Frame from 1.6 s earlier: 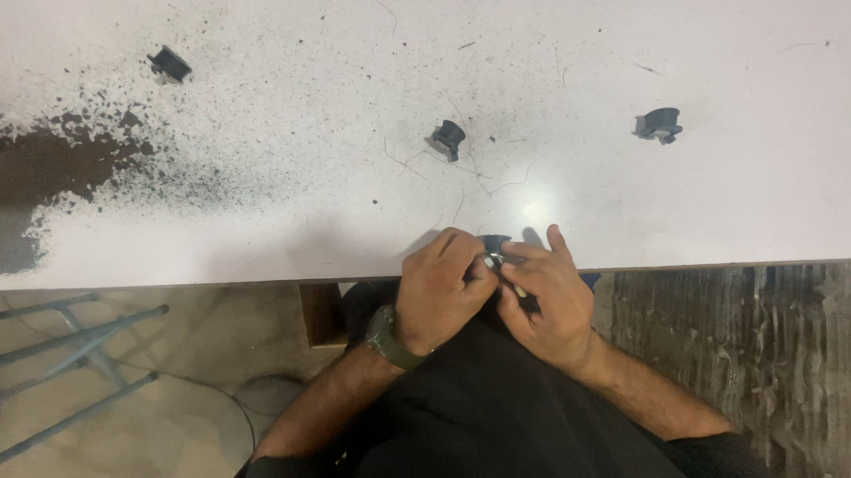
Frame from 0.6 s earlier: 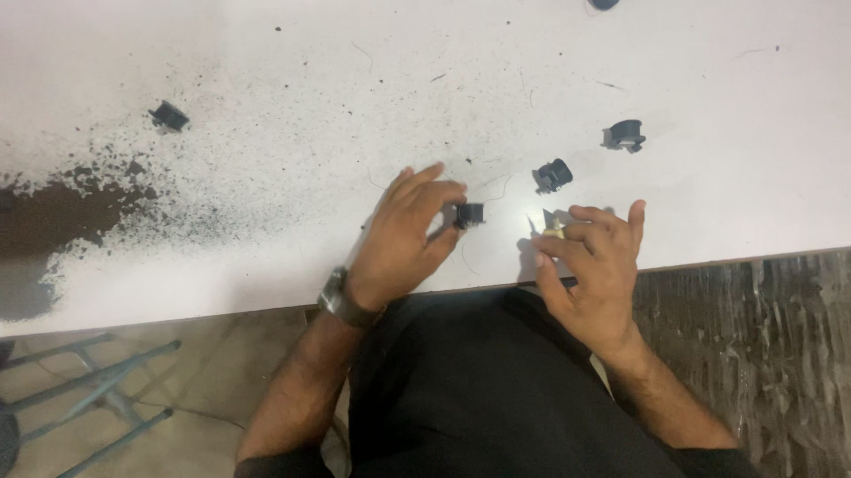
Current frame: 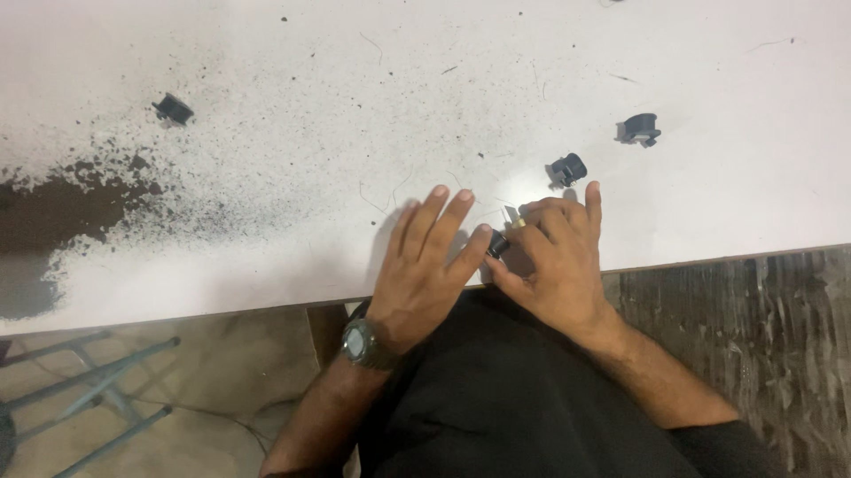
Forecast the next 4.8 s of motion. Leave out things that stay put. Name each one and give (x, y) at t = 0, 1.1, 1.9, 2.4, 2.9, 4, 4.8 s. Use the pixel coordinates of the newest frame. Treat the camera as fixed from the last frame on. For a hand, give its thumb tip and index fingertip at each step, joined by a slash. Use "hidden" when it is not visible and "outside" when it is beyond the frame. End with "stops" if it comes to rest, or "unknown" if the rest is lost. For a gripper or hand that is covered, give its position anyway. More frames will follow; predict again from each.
small knife with yellowish handle: (517, 220) (514, 281) (527, 256) (536, 241) (519, 229) (507, 279) (454, 184)
black plastic bobbin: (495, 243) (493, 249) (489, 253) (492, 248) (494, 249) (500, 257) (687, 100)
black plastic bobbin: (173, 109) (173, 109) (173, 109) (173, 109) (173, 109) (173, 109) (311, 144)
left hand: (468, 258)/(478, 232) (484, 268)/(483, 264) (473, 267)/(477, 260) (467, 259)/(462, 237) (470, 257)/(470, 255) (488, 269)/(478, 263) (232, 79)/(209, 53)
right hand: (492, 261)/(509, 234) (504, 280)/(508, 271) (503, 279)/(498, 279) (518, 275)/(516, 251) (494, 266)/(509, 242) (514, 287)/(514, 274) (462, 204)/(459, 181)

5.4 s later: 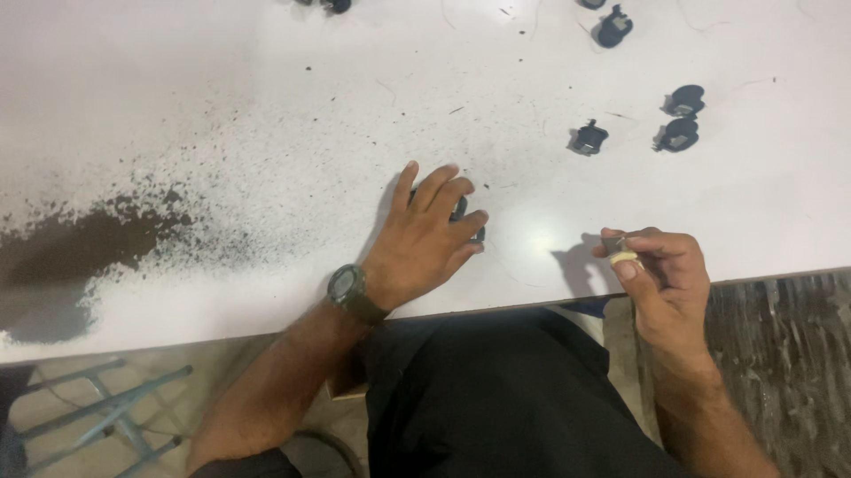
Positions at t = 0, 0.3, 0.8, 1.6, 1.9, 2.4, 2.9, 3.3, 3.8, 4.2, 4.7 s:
small knife with yellowish handle: (622, 254) (612, 240) (518, 241) (529, 251) (537, 253) (527, 307) (525, 313) (528, 297) (533, 277) (536, 259) (523, 254)
black plastic bobbin: (475, 234) (470, 232) (486, 265) (507, 271) stops
left hand: (473, 249)/(478, 222) (475, 252)/(460, 224) (488, 263)/(489, 251) (492, 287)/(494, 276) (489, 298)/(486, 287) (488, 294)/(489, 289) (493, 292)/(490, 285) (489, 294)/(486, 289) (485, 295)/(487, 289) (484, 292)/(479, 266) (489, 295)/(484, 265)
right hand: (618, 264)/(626, 244) (617, 265)/(603, 257) (504, 283)/(506, 252) (504, 292)/(517, 259) (510, 300)/(521, 268) (516, 305)/(520, 295) (513, 310)/(518, 301) (512, 313)/(514, 305) (514, 305)/(514, 302) (521, 293)/(519, 270) (509, 295)/(510, 264)

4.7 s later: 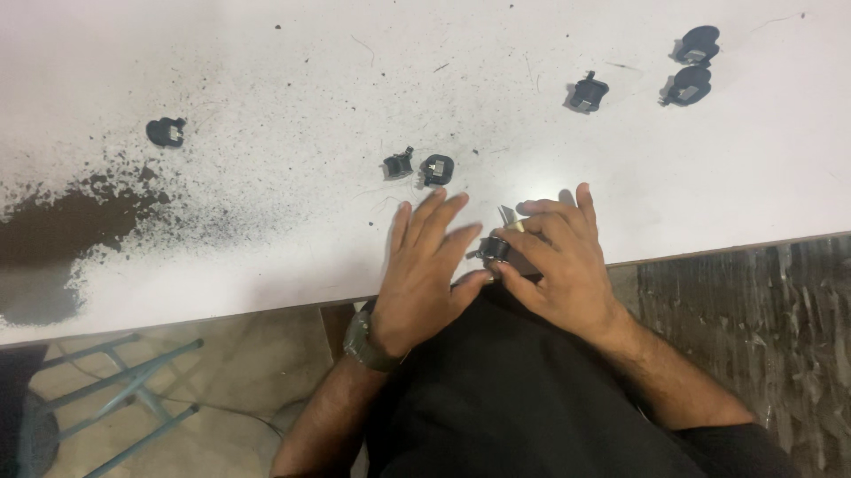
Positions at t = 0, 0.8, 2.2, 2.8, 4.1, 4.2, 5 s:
small knife with yellowish handle: (515, 224) (518, 229) (519, 233) (521, 283) (533, 213) (513, 211) (529, 226)
black plastic bobbin: (493, 248) (507, 247) (514, 249) (494, 254) (607, 47) stops
black plastic bobbin: (436, 170) (436, 170) (436, 170) (436, 170) (472, 216) (487, 233) (506, 244)
left hand: (477, 270)/(472, 238) (487, 268)/(486, 258) (485, 259)/(481, 251) (485, 270)/(475, 264) (474, 229)/(468, 211) (484, 251)/(480, 237) (490, 272)/(495, 249)
right hand: (500, 268)/(501, 235) (500, 271)/(508, 242) (502, 273)/(508, 241) (511, 285)/(519, 271) (522, 255)/(517, 227) (497, 265)/(501, 222) (506, 265)/(520, 233)

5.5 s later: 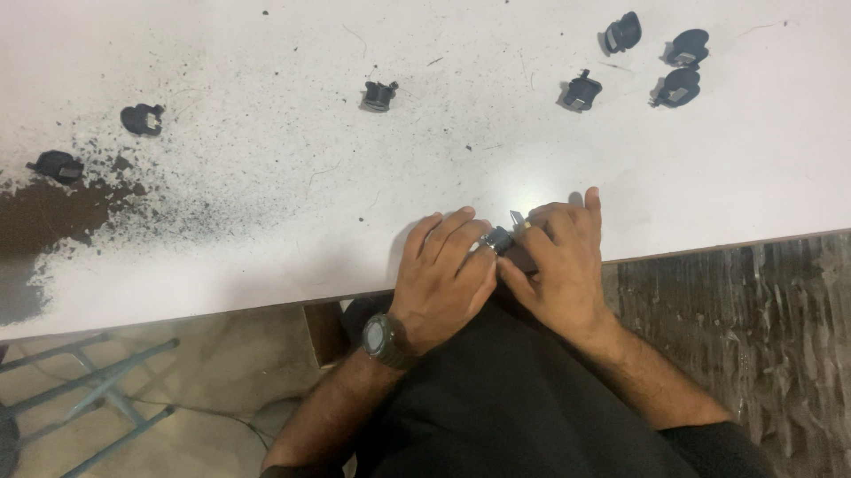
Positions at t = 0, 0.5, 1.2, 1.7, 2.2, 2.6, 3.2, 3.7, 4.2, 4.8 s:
small knife with yellowish handle: (520, 223) (524, 266) (511, 275) (507, 280) (494, 275) (508, 270) (511, 229) (510, 231) (513, 288) (529, 279)
black plastic bobbin: (499, 240) (493, 244) (488, 243) (488, 245) (486, 247) (486, 248) (487, 249) (487, 253) (490, 255) (500, 238)
left hand: (489, 266)/(487, 249) (481, 264)/(475, 252) (475, 267)/(475, 260) (478, 263)/(478, 261) (472, 265)/(470, 261) (471, 264)/(463, 251) (463, 260)/(460, 256) (469, 260)/(463, 252) (475, 270)/(466, 267) (472, 253)/(463, 250)
right hand: (501, 262)/(514, 232) (520, 277)/(524, 263) (505, 275)/(508, 269) (500, 279)/(502, 273) (500, 283)/(497, 280) (509, 273)/(499, 268) (487, 265)/(496, 237) (491, 268)/(495, 238) (502, 286)/(507, 274) (518, 257)/(521, 251)

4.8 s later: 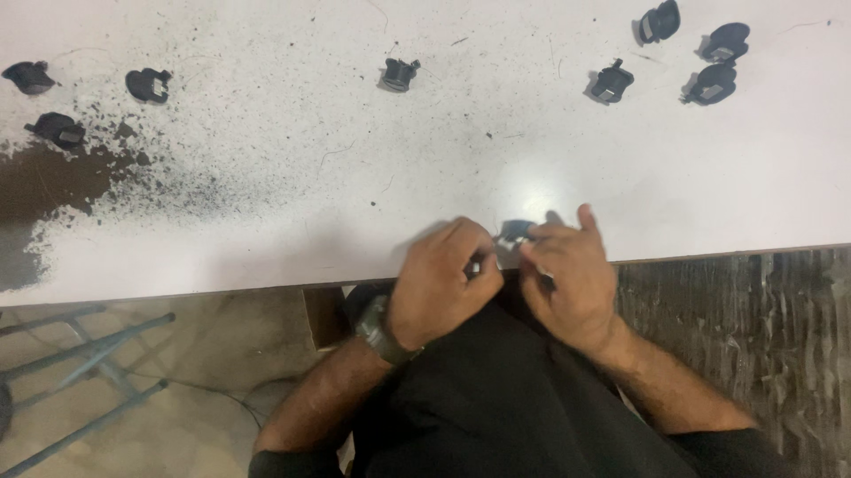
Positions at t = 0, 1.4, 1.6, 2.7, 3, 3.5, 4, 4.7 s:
small knife with yellowish handle: (543, 275) (535, 198) (530, 205) (529, 214) (547, 238) (526, 277) (523, 280) (522, 283)
black plastic bobbin: (516, 231) (660, 106) stops
black plastic bobbin: (399, 73) (521, 227) (518, 233) (504, 236) (502, 241) stops
left hand: (486, 245)/(477, 241) (502, 236)/(510, 216) (503, 249)/(509, 238) (486, 294)/(471, 276) (498, 266)/(482, 248) (485, 259)/(484, 259) (481, 257)/(478, 263) (482, 258)/(480, 254)
right hand: (532, 252)/(537, 245) (518, 247)/(522, 211) (515, 252)/(522, 219) (509, 259)/(513, 227) (528, 261)/(533, 244) (512, 272)/(518, 264) (510, 272)/(514, 265) (510, 274)/(515, 270)

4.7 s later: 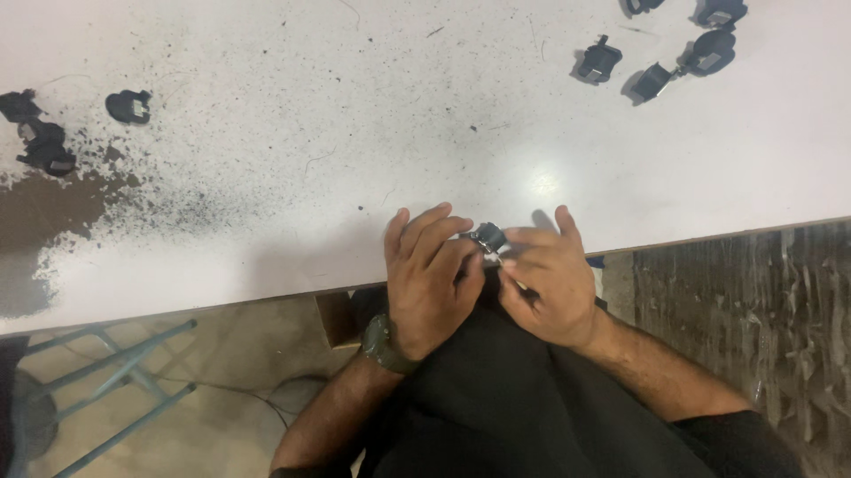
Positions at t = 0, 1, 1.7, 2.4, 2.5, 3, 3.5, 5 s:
small knife with yellowish handle: (516, 279) (512, 208) (513, 218) (513, 219) (510, 219) (509, 219) (510, 216) (512, 279)
right hand: (504, 269)/(507, 266) (491, 253)/(497, 221) (495, 259)/(501, 232) (495, 260)/(502, 233) (495, 260)/(501, 233) (494, 260)/(499, 233) (495, 260)/(500, 232) (512, 284)/(513, 274)

